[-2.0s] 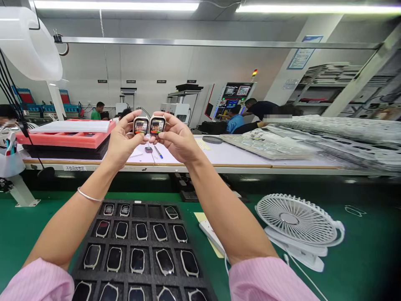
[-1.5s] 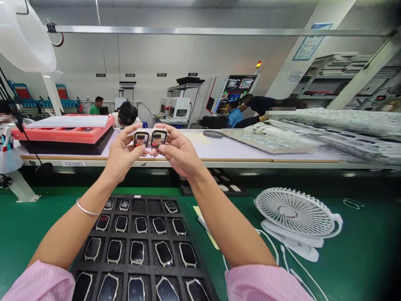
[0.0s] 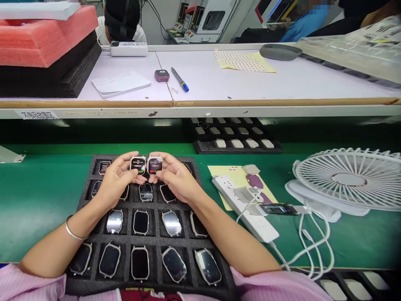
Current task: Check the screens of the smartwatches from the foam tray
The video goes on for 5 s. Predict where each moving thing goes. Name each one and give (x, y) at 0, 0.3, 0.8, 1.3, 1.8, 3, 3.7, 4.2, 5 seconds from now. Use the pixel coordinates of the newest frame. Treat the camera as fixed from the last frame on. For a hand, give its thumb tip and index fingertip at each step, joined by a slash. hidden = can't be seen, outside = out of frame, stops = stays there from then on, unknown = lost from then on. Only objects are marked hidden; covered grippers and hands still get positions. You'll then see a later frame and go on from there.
left hand: (141, 170)/(137, 154) (137, 167)/(134, 154) (141, 172)/(137, 152) (143, 174)/(138, 155) (144, 174)/(138, 156) (144, 170)/(139, 163) (143, 174)/(140, 161) (143, 172)/(138, 162) (141, 175)/(136, 157)
right hand: (155, 173)/(151, 156) (158, 168)/(153, 154) (157, 174)/(154, 154) (154, 173)/(152, 153) (154, 175)/(152, 155) (153, 166)/(151, 161) (151, 172)/(151, 158) (154, 165)/(151, 162) (150, 175)/(151, 157)

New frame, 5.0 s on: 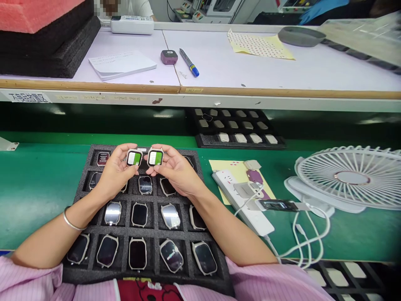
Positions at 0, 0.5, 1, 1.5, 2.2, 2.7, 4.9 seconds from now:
left hand: (141, 167)/(136, 148) (141, 157)/(139, 155) (140, 163)/(137, 148) (142, 162)/(141, 152) (141, 166)/(138, 147) (137, 159)/(138, 152) unknown
right hand: (151, 167)/(152, 149) (155, 155)/(154, 156) (152, 164)/(154, 151) (155, 158)/(155, 151) (153, 166)/(156, 150) (156, 168)/(157, 149) (187, 160)/(188, 155)

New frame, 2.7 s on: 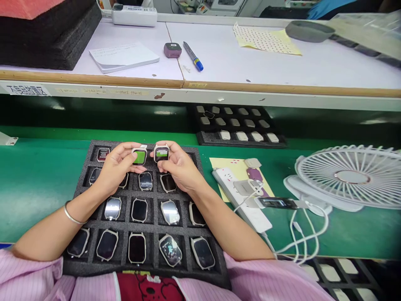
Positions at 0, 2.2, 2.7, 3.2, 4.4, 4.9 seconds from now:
silver square smartwatch: (95, 176) (95, 176) (95, 176) (95, 176) (102, 164) (127, 145)
silver square smartwatch: hidden (184, 159) (184, 159) (184, 159) (163, 145) (149, 151)
right hand: (157, 164)/(158, 145) (187, 157)/(188, 152) (187, 158)/(188, 153) (184, 159)/(184, 156) (160, 136)/(157, 137) (151, 154)/(149, 143)

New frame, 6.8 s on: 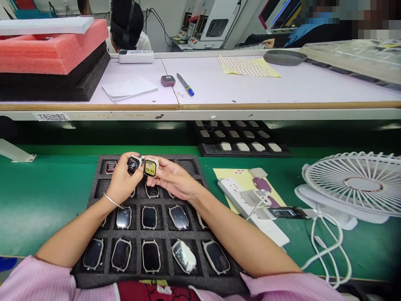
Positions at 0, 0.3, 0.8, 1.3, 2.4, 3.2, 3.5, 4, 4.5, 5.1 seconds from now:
left hand: (142, 167)/(138, 156) (142, 167)/(138, 157) (142, 168)/(138, 158) (143, 168)/(139, 159) (137, 159)/(137, 155) (141, 169)/(137, 156) stops

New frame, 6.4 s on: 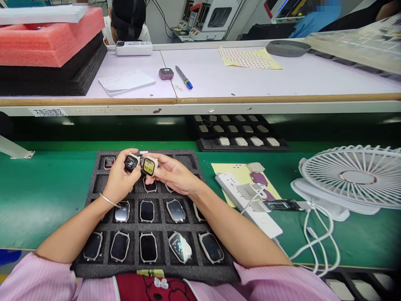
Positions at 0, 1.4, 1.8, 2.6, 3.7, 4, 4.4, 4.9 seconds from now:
silver square smartwatch: (130, 163) (134, 160) (138, 161) (141, 164) stops
silver square smartwatch: (148, 166) (154, 160) (156, 161) stops
left hand: (139, 166)/(136, 152) (137, 157)/(134, 146) (141, 162)/(138, 152) (142, 167)/(141, 155) (140, 159)/(141, 156) (142, 165)/(142, 156) stops
right hand: (155, 172)/(143, 157) (155, 157)/(148, 151) (153, 164)/(150, 153) (152, 166)/(149, 155) (155, 158)/(152, 155) (151, 165)/(151, 156) stops

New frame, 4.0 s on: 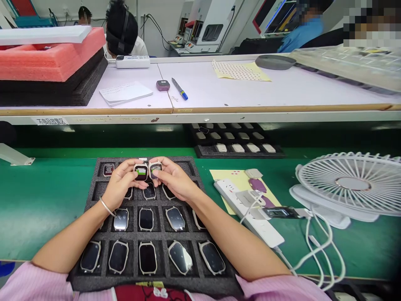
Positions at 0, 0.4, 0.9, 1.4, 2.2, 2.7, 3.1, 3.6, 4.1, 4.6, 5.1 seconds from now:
silver square smartwatch: (155, 170) (155, 170) (155, 171) (154, 171) (150, 171) (191, 219) (155, 167) stops
right hand: (150, 172)/(150, 164) (150, 175)/(150, 164) (149, 173)/(150, 165) (150, 174)/(149, 164) (148, 187)/(145, 162) (168, 219)/(179, 183) (158, 166)/(152, 157) (161, 158)/(155, 157) (159, 167)/(155, 157) (157, 175)/(154, 157) (157, 176)/(153, 157)

